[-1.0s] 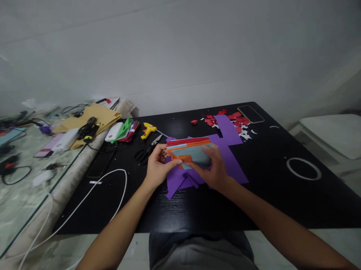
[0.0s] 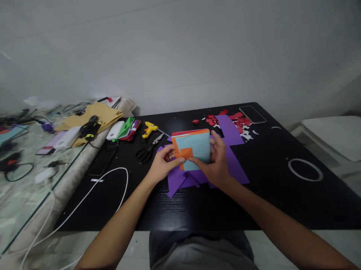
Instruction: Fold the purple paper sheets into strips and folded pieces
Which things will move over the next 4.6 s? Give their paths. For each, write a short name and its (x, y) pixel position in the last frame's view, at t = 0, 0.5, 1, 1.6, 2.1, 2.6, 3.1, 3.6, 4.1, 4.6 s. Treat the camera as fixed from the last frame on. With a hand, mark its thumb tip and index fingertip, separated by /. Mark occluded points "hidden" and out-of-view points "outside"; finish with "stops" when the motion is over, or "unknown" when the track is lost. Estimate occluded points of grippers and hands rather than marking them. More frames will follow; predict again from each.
light blue, orange and red paper booklet: (192, 149) (178, 143) (64, 138) (82, 124) (76, 126) (81, 126) stops
folded purple paper strips: (183, 182) (183, 182) (183, 182) (183, 182) (183, 182) (182, 181) (196, 161) (190, 163) stops
left hand: (185, 160)/(183, 149) (162, 151)/(164, 145) (62, 144)/(58, 143) (83, 132)/(82, 128) (93, 134)/(87, 126) (187, 152)/(185, 158) (185, 156)/(186, 149) (183, 163)/(187, 159) (182, 166)/(185, 163) (189, 166)/(184, 164)
right hand: (189, 159)/(211, 132) (202, 143)/(206, 138) unknown

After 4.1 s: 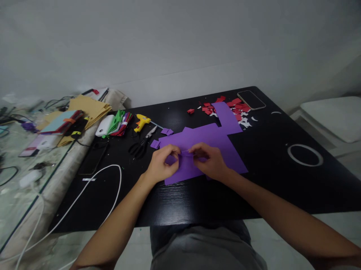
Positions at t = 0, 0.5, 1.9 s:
folded purple paper strips: (185, 156) (186, 157) (187, 148)
left hand: (177, 160)/(180, 156) (185, 159)/(179, 157) (187, 157)/(174, 154)
right hand: (189, 159)/(189, 154) (187, 159)/(191, 155) (187, 154)/(195, 149)

